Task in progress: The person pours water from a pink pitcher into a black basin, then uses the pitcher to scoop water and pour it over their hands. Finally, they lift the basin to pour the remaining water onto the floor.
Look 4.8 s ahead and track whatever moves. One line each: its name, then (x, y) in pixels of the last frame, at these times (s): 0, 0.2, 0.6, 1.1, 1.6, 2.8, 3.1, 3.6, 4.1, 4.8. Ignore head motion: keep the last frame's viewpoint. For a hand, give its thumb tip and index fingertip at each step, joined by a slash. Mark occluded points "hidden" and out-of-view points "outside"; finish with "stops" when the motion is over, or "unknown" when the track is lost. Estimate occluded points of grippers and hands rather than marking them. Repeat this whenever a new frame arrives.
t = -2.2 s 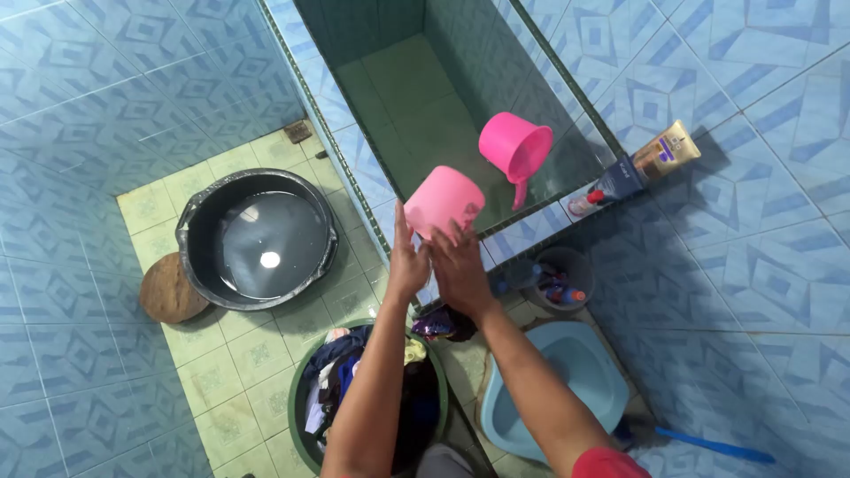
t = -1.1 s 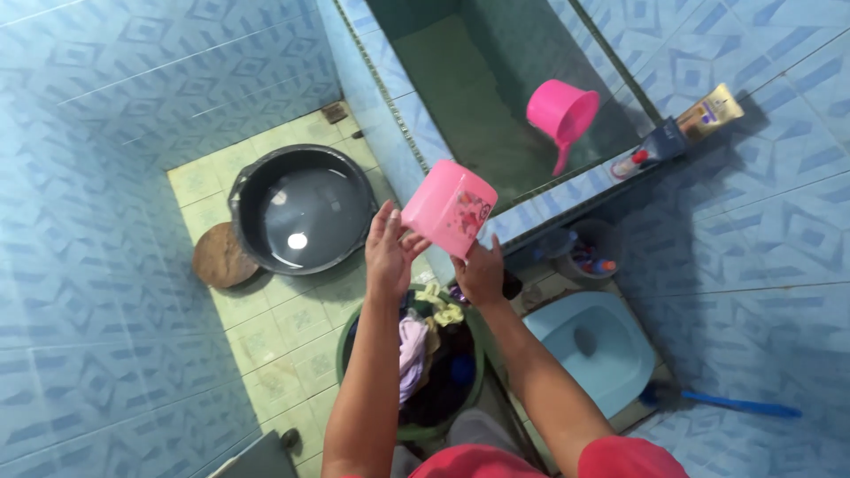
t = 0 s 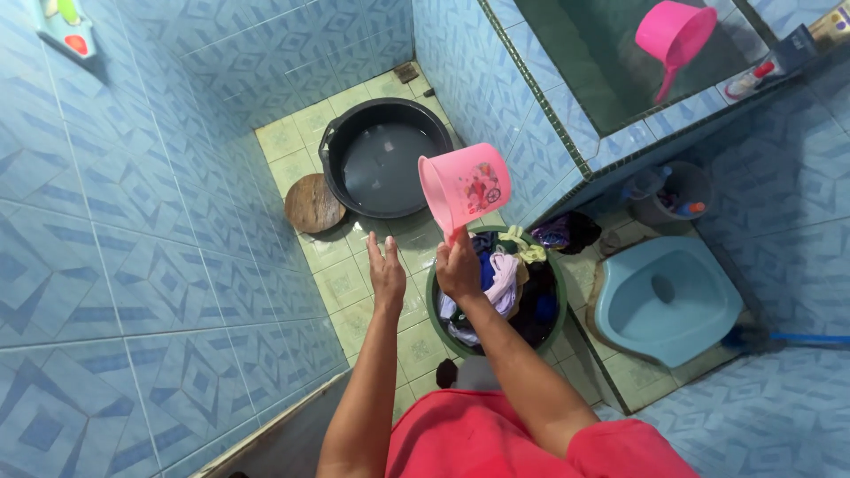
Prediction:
light pink printed water dipper: (465, 189) (459, 185) (454, 159) (456, 110) (415, 96) (386, 49) (385, 51) (389, 70) (384, 93) (396, 134)
left hand: (389, 237)/(372, 232) (386, 237)/(368, 231) (378, 210)/(355, 206) (392, 158)/(351, 157) (367, 131)/(328, 129) (344, 72)/(317, 64) (352, 81)/(328, 72) (359, 84)/(338, 74) (362, 102)/(346, 86) (358, 117)/(337, 106)
right hand: (443, 245)/(456, 219) (439, 240)/(450, 212) (435, 221)/(454, 187) (446, 169)/(458, 134) (409, 143)/(413, 120) (375, 92)/(387, 70) (375, 91)/(386, 69) (378, 105)/(389, 87) (373, 121)/(379, 110) (385, 152)/(389, 154)

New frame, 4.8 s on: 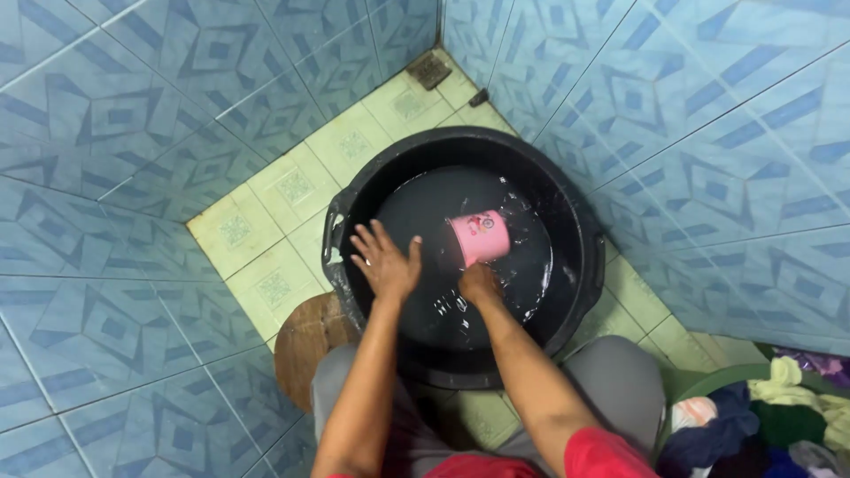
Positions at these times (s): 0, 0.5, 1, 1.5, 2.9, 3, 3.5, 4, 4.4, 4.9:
light pink printed water dipper: (479, 238) (456, 208) (430, 129) (412, 127) (432, 225) (426, 226) (453, 223) (408, 247) (402, 200) (389, 157)
left hand: (417, 239)/(370, 223) (404, 238)/(359, 226) (405, 243)/(360, 231) (404, 244)/(359, 232) (400, 247)/(360, 228) (398, 249)/(361, 228) (380, 260)/(354, 237) (366, 268)/(340, 240) (355, 284)/(328, 260) (378, 278)/(350, 246)
right hand: (468, 278)/(473, 274) (460, 250)/(455, 244) (417, 189)/(424, 165) (404, 190)/(410, 161) (432, 285)/(438, 256) (429, 288)/(433, 258) (439, 276)/(455, 246) (423, 274)/(418, 278) (397, 261)/(400, 232) (372, 221)/(384, 192)

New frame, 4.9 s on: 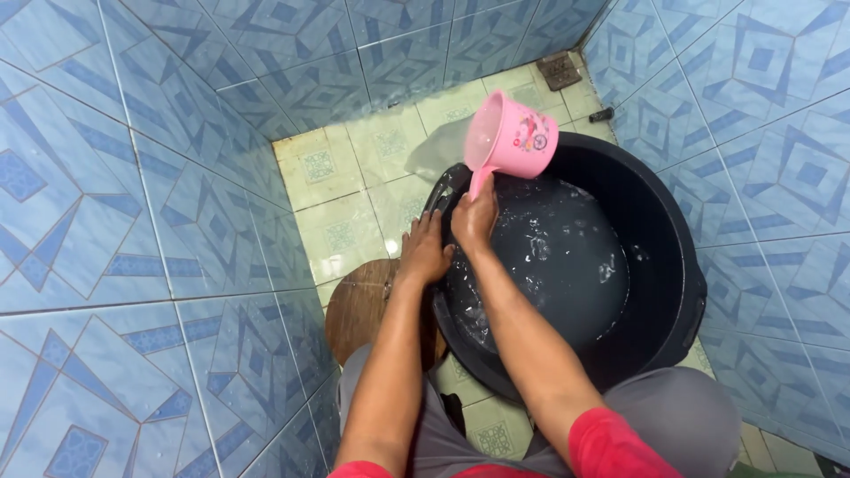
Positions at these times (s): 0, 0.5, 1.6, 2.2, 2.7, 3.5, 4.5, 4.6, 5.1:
light pink printed water dipper: (511, 138) (501, 119) (576, 227) (500, 221) (559, 163) (611, 123) (542, 207) (544, 206) (516, 243)
left hand: (451, 249)/(435, 208) (453, 248)/(435, 207) (488, 262)/(481, 226) (487, 253)/(475, 214) (489, 241)/(474, 199) (486, 244)/(445, 209) (482, 240)/(446, 205) (481, 242)/(447, 207) (481, 252)/(457, 214)
right hand: (468, 193)/(491, 169) (469, 193)/(486, 161) (530, 263)/(559, 242) (509, 253)/(501, 252) (521, 205)/(538, 180) (546, 176)/(575, 152) (509, 263)/(525, 242) (507, 261)/(524, 240) (483, 267)/(480, 262)

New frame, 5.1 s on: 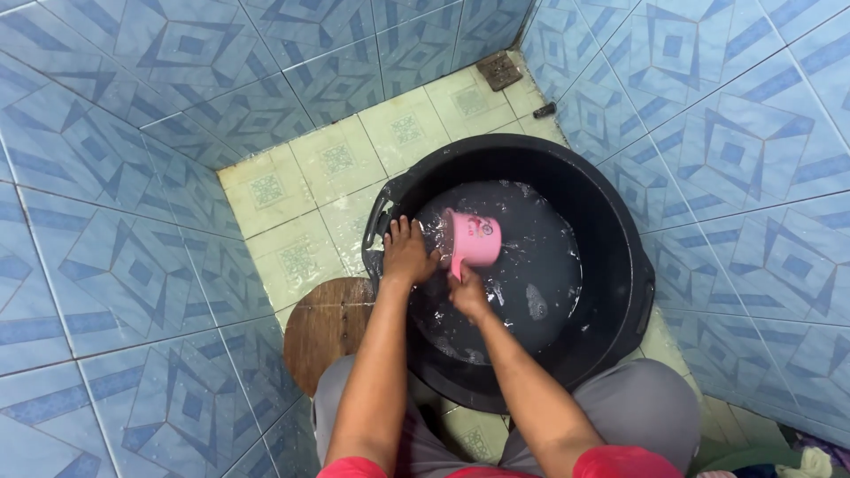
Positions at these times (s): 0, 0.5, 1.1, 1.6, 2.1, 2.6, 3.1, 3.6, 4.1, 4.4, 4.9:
light pink printed water dipper: (473, 239) (466, 198) (532, 106) (516, 77) (546, 223) (478, 235) (482, 208) (537, 140) (536, 120) (526, 111) (475, 157)
left hand: (438, 253)/(410, 218) (426, 244)/(406, 213) (427, 245)/(400, 217) (429, 246)/(396, 221) stops
right hand: (443, 267)/(441, 262) (472, 251)/(467, 236) (488, 159)/(502, 132) (492, 171)/(502, 131) (502, 260)/(525, 243) (449, 256)/(449, 251) (493, 250)/(484, 245) (501, 182)/(515, 156) (485, 167)/(509, 144) (477, 174)/(498, 146) (460, 222)/(491, 198)

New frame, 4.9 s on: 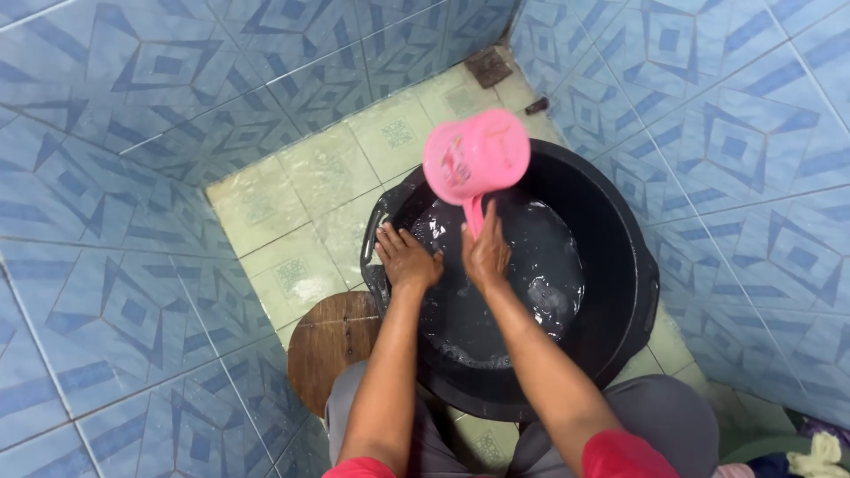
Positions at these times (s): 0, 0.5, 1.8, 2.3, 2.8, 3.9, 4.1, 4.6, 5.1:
light pink printed water dipper: (477, 157) (453, 216) (487, 275) (575, 222) (623, 160) (511, 196) (504, 205) (497, 267) (480, 227)
left hand: (438, 252)/(397, 228) (442, 255)/(412, 223) (493, 300)/(460, 258) (560, 300)/(509, 252) (562, 310)/(512, 260) (532, 284)/(511, 247) (504, 298)/(467, 261) (465, 303)/(422, 274) (468, 299)/(424, 263)
right hand: (465, 225)/(495, 198) (429, 301)/(459, 264) (503, 313)/(501, 318) (590, 288)/(591, 280) (656, 238)/(657, 234) (525, 266)/(524, 248) (509, 271)/(511, 247) (478, 303)/(481, 286) (479, 280)/(479, 272)

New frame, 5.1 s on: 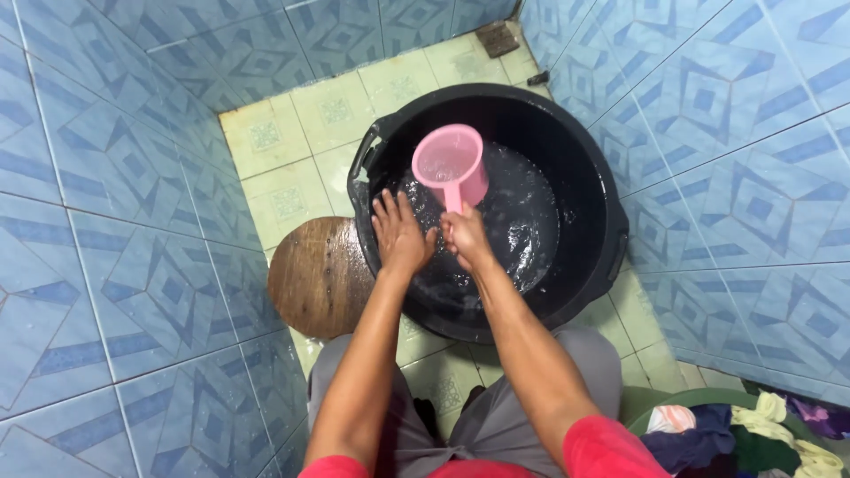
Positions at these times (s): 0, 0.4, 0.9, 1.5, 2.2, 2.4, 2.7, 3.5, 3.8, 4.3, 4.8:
light pink printed water dipper: (450, 165) (437, 92) (410, 63) (364, 100) (280, 133) (284, 134) (289, 128) (295, 121) (351, 114) (503, 177) (512, 197)
round wooden stool: (325, 278) (325, 278) (325, 278) (325, 278) (311, 280) (313, 275) (309, 267) (312, 303) (314, 308) (314, 308) hidden
left hand: (432, 230)/(396, 191) (423, 213)/(392, 163) (420, 209)/(380, 168) (392, 220)/(351, 186) (355, 243)/(343, 206) (358, 242)/(338, 205) (364, 236)/(339, 209) (363, 266)/(363, 265) (330, 218)/(333, 227) (366, 219)/(349, 179) (365, 229)/(344, 177)
right hand: (444, 214)/(446, 209) (421, 155)/(435, 132) (403, 144)/(411, 126) (383, 188)/(384, 154) (327, 209)/(317, 180) (329, 211)/(319, 181) (328, 207)/(320, 177) (328, 206)/(323, 174) (361, 195)/(362, 168) (474, 233)/(489, 210) (489, 245)/(495, 245)

